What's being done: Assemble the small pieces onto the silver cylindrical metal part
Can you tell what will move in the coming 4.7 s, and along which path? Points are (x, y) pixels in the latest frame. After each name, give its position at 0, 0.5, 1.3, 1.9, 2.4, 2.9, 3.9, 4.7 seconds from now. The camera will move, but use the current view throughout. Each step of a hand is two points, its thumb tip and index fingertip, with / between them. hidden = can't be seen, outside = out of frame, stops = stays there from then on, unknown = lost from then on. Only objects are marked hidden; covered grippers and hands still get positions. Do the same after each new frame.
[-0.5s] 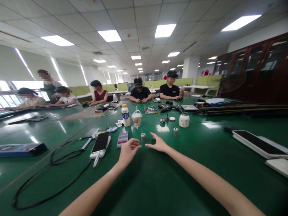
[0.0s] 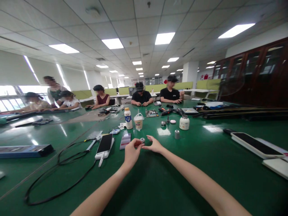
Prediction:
silver metal cylinder: (143, 142) (155, 165) (164, 183) (164, 185) stops
left hand: (143, 145)/(142, 144) (153, 160)/(154, 160) (161, 175)/(163, 178) (163, 175)/(165, 177) (163, 176)/(168, 172) (165, 176)/(163, 165) (162, 172)/(159, 163) (164, 174)/(162, 165)
right hand: (143, 149)/(146, 137) (152, 170)/(151, 163) (159, 187)/(160, 182) (159, 187)/(160, 181) (159, 186)/(160, 181) (159, 187)/(159, 178) (159, 186)/(159, 175) (159, 185)/(159, 173)

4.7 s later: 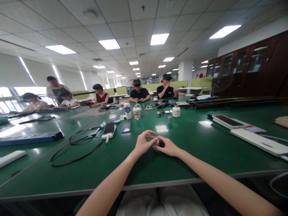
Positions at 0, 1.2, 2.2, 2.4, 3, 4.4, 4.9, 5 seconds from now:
left hand: (157, 138)/(155, 133) (156, 139)/(156, 135) (154, 139)/(156, 132) (160, 146)/(157, 135) (161, 148)/(159, 140) (160, 148)/(159, 140) stops
right hand: (154, 147)/(153, 141) (154, 147)/(155, 143) (156, 145)/(154, 139) (158, 140)/(154, 138) (156, 138)/(156, 139) (157, 135)/(156, 133) (153, 137)/(154, 136) (153, 137)/(154, 136)

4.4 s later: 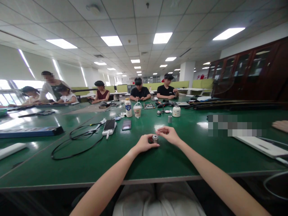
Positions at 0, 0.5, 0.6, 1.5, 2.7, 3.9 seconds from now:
right hand: (157, 133)/(156, 131) (153, 135)/(154, 135) (153, 136)/(154, 135) (160, 129)/(162, 129) (155, 135)/(156, 134) (156, 135)/(157, 131)

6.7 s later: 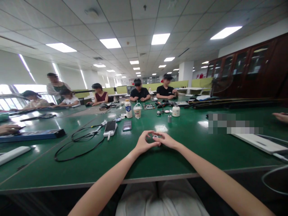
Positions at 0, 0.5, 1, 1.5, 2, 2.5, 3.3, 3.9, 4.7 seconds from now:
left hand: (158, 143)/(154, 132) (155, 138)/(156, 137) (150, 138)/(149, 138) (150, 134)/(151, 134) (155, 137)/(155, 137) (154, 138)/(156, 133) (154, 137)/(155, 133) (146, 138)/(146, 134) (154, 137)/(152, 132)
right hand: (154, 139)/(151, 134) (155, 145)/(151, 139) (154, 145)/(150, 139) (154, 145)/(150, 141) (153, 146)/(152, 144) (153, 145)/(151, 142) (153, 145)/(151, 143) (152, 146)/(149, 140) (152, 145)/(151, 143)

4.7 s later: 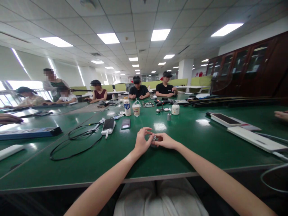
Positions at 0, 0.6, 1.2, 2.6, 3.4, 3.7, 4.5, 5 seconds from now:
left hand: (153, 135)/(151, 130) (154, 135)/(149, 131) (147, 136)/(146, 133) (158, 144)/(154, 137) (158, 145)/(156, 138) (159, 145)/(156, 139) (159, 145)/(155, 141) (159, 145)/(156, 141)
right hand: (151, 144)/(150, 142) (151, 144)/(150, 140) (151, 144)/(150, 139) (158, 138)/(153, 132) (159, 133)/(160, 130) (158, 134)/(159, 131) (152, 135)/(152, 132) (153, 134)/(153, 130)

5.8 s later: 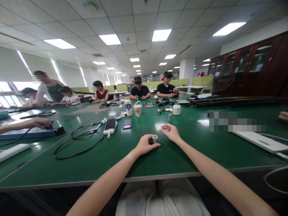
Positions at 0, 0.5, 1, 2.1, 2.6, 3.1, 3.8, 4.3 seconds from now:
left hand: (160, 145)/(157, 139) (160, 145)/(158, 138) (160, 145)/(156, 142) (160, 145)/(157, 141) (160, 145)/(158, 139) (160, 145)/(157, 139) (160, 145)/(157, 141) (157, 137)/(156, 135)
right hand: (160, 130)/(161, 128) (160, 131)/(161, 130) (154, 135)/(155, 134) (153, 136)/(155, 132) (160, 133)/(162, 131) (158, 131)/(160, 131) (155, 133)/(156, 131) (161, 130)/(159, 130)

